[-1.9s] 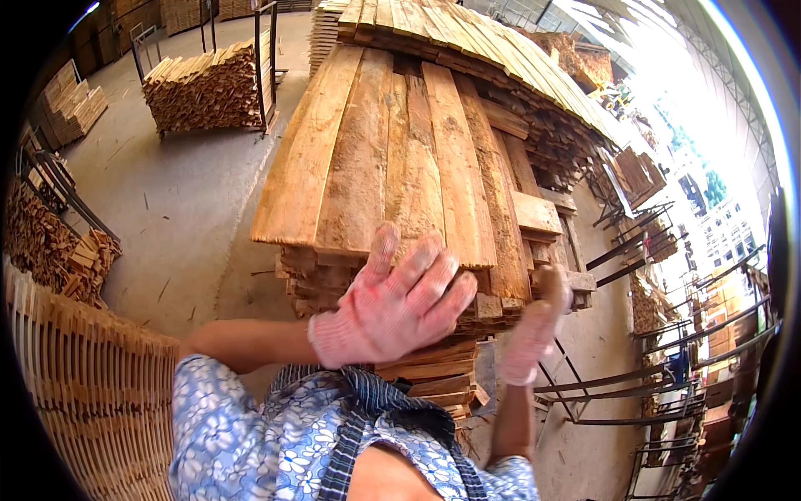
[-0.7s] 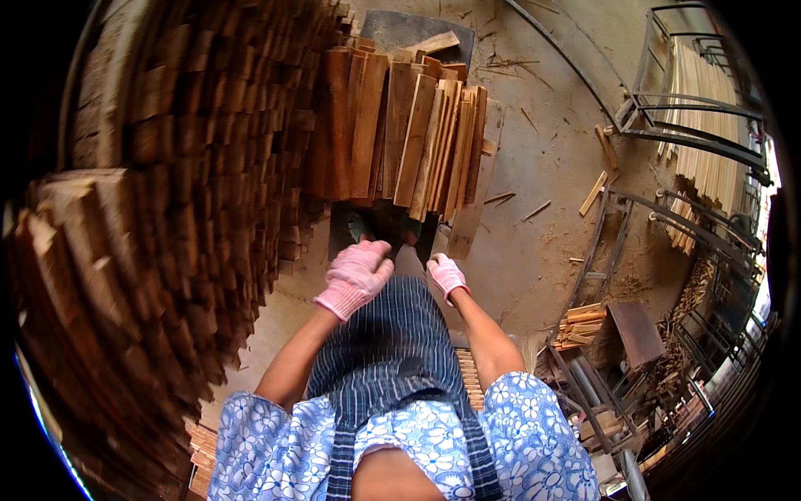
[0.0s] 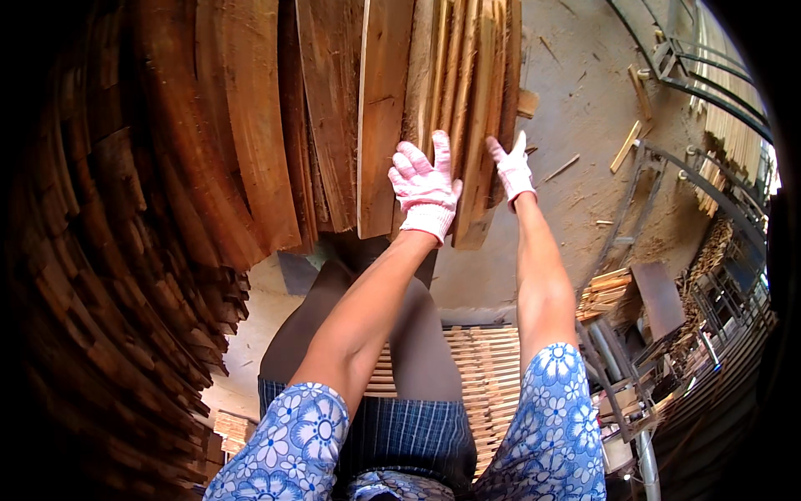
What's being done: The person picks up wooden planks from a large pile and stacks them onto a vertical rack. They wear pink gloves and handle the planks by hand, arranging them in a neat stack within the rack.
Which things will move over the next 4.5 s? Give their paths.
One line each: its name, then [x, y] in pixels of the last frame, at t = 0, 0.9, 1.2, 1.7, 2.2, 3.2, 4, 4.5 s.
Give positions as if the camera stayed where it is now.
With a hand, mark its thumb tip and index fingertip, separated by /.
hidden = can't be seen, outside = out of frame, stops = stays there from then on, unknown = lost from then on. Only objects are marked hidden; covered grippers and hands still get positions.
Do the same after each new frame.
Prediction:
bundle of wide wooden planks: [448, 88] [415, 116] [367, 107] [361, 135] [261, 273] hidden hidden hidden
small bundle of narrow wooden planks: [498, 113] [498, 129] [492, 123] [517, 182] [321, 332] hidden hidden hidden
left hand: [459, 183]/[433, 133] [413, 195]/[381, 135] [334, 219]/[312, 157] [338, 217]/[296, 134] [267, 332]/[247, 267] unknown
right hand: [487, 138]/[522, 131] [462, 170]/[491, 159] [442, 182]/[488, 167] [491, 219]/[501, 194] [276, 355]/[343, 282] unknown

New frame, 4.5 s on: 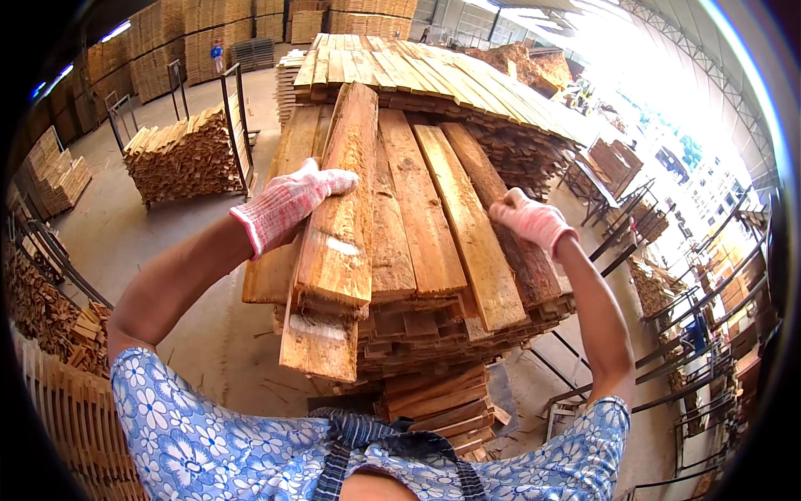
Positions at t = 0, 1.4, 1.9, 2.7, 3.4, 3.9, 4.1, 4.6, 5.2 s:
bundle of wide wooden planks: [340, 213] [294, 188] [304, 194] [387, 332] [369, 313] [401, 261] [426, 192] [386, 196] hidden
small bundle of narrow wooden planks: [494, 207] [474, 185] stops
left hand: [349, 187]/[345, 174] [320, 147]/[303, 124] [354, 184]/[327, 136] [362, 357]/[387, 324] [404, 325]/[372, 286] [413, 254]/[468, 245] [405, 208]/[466, 177] [377, 223]/[390, 167] [393, 285]/[402, 229]
right hand: [494, 209]/[509, 201] [501, 169]/[504, 147] [476, 174]/[481, 165] [490, 185]/[489, 171] [558, 226]/[546, 219] [588, 220]/[564, 207] [585, 200]/[570, 183] [528, 224]/[532, 193] [551, 281]/[555, 260]

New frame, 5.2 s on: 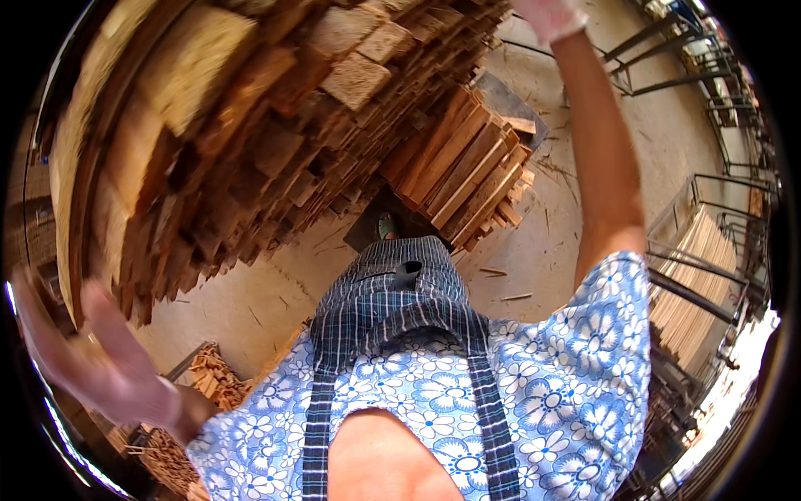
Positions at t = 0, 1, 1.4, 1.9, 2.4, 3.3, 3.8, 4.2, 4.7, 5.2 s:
bundle of wide wooden planks: hidden hidden hidden hidden hidden [48, 189] [79, 144] [90, 161] [125, 131] hidden
reddish-brown wooden plank: hidden [415, 129] [429, 175] [426, 207] [466, 181] hidden hidden [78, 66] [82, 47] hidden
pale narrow wooden plank: hidden [485, 212] [471, 213] [432, 210] [472, 182] hidden hidden [73, 65] hidden hidden
left hand: [104, 267]/[40, 239] [401, 176]/[401, 146] [419, 216]/[411, 183] [444, 234]/[425, 204] [463, 233]/[449, 188] [305, 281]/[251, 248] [86, 286]/[39, 265] [107, 307]/[62, 264] [101, 320]/[69, 265] [286, 314]/[283, 316]
right hand: outside [459, 223]/[481, 230] [446, 222]/[455, 226] [432, 198]/[417, 202] [477, 171]/[469, 172] unknown

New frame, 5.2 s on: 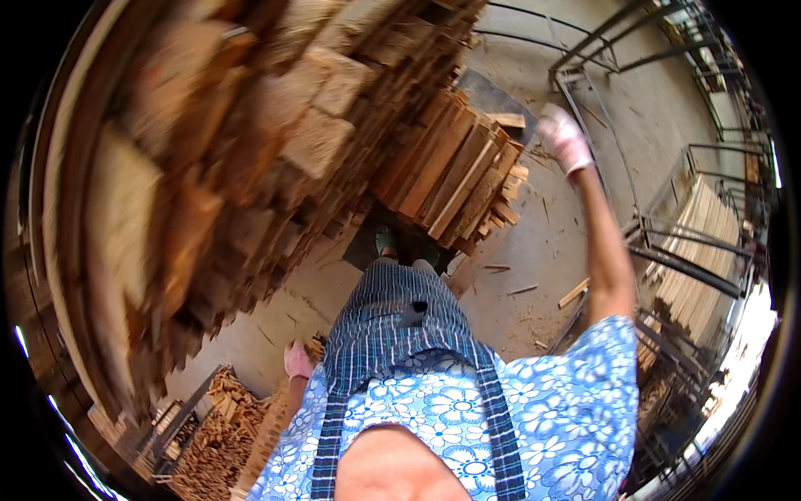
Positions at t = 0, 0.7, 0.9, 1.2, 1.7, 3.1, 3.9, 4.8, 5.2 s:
bundle of light wooden planks: [461, 179] [461, 179] [464, 172] [467, 174] [460, 180] [449, 241] [487, 212] hidden [24, 261]
rough bark-edged wooden plank: [482, 194] [482, 194] [477, 184] [483, 177] [475, 183] [496, 205] [537, 237] hidden [80, 50]
left hand: [305, 345]/[302, 347] [447, 231]/[434, 202] [449, 223]/[438, 198] [455, 224]/[444, 199] [443, 211]/[432, 196] [438, 267]/[423, 263] [497, 252]/[463, 235] unknown
right hand: [541, 123]/[542, 114] [472, 230]/[493, 235] [459, 214]/[485, 226] [457, 219]/[466, 227] [454, 224]/[457, 222] [463, 268]/[452, 262] [518, 243]/[510, 231] unknown

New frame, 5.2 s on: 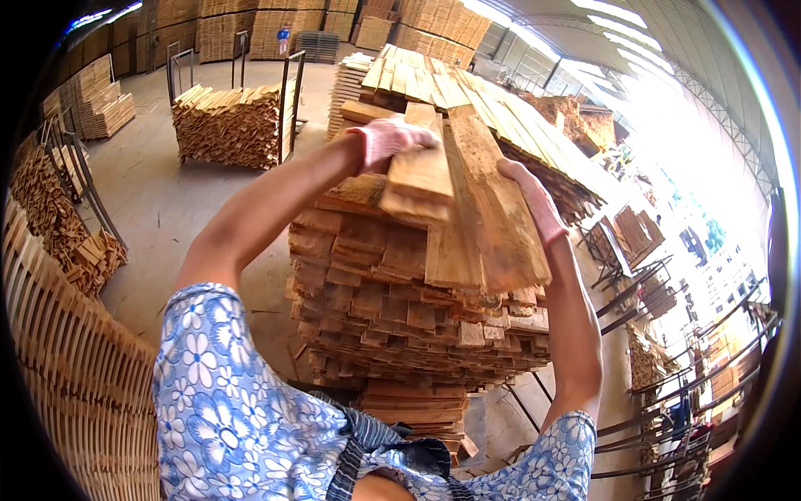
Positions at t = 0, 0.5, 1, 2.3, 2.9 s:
bundle of light wooden planks: [422, 160] [348, 168] [347, 173] [367, 168] [349, 175]
rough bark-edged wooden plank: [498, 200] [519, 230] [516, 218] [500, 224] [445, 202]
left hand: [440, 138]/[432, 141] [370, 162]/[371, 140] [454, 180]/[452, 173] [358, 145]/[378, 137] [327, 151]/[358, 133]
right hand: [504, 160]/[485, 165] [522, 219]/[542, 207] [496, 192]/[524, 177] [481, 184]/[484, 176] [419, 147]/[439, 139]

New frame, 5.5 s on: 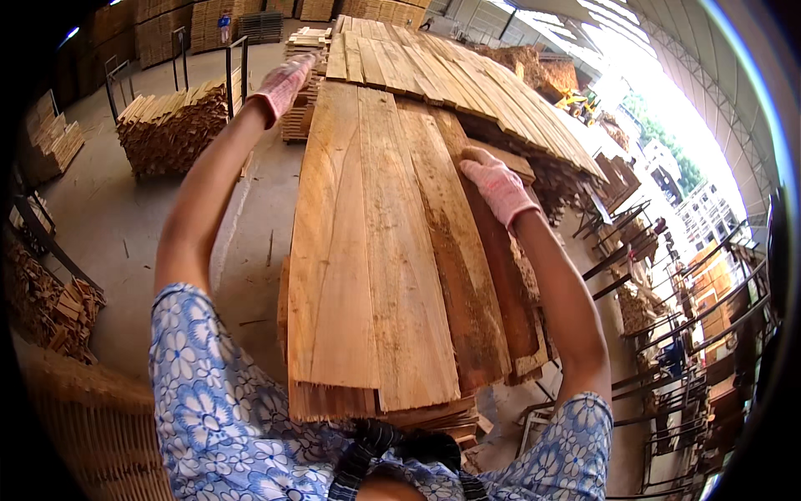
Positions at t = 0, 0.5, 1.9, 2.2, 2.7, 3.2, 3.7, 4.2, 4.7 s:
bundle of light wooden planks: [335, 225] [318, 223] [308, 203] [356, 227] [356, 227] hidden hidden hidden hidden
rough bark-edged wooden plank: [453, 238] [443, 242] [468, 257] [503, 275] [554, 314] hidden hidden hidden hidden
thin dark wooden plank: hidden hidden hidden hidden hidden [432, 463] [413, 451] [412, 457] [422, 455]
broad brown wooden plank: hidden hidden hidden hidden hidden [425, 411] [425, 411] [428, 409] [428, 390]
left hand: [321, 76]/[319, 65] [334, 144]/[322, 138] [300, 167]/[295, 129] [275, 354]/[249, 260] [368, 410]/[356, 393] [405, 451]/[404, 442] [394, 429]/[405, 413] [393, 426]/[414, 414] [389, 407]/[408, 394]
right hand: [469, 169]/[469, 159] [458, 172]/[456, 162] [503, 326]/[511, 295] [474, 336]/[511, 304] [513, 367]/[557, 340] [383, 485]/[378, 485] [390, 452]/[402, 467] [388, 461]/[402, 472] [389, 457]/[408, 467]

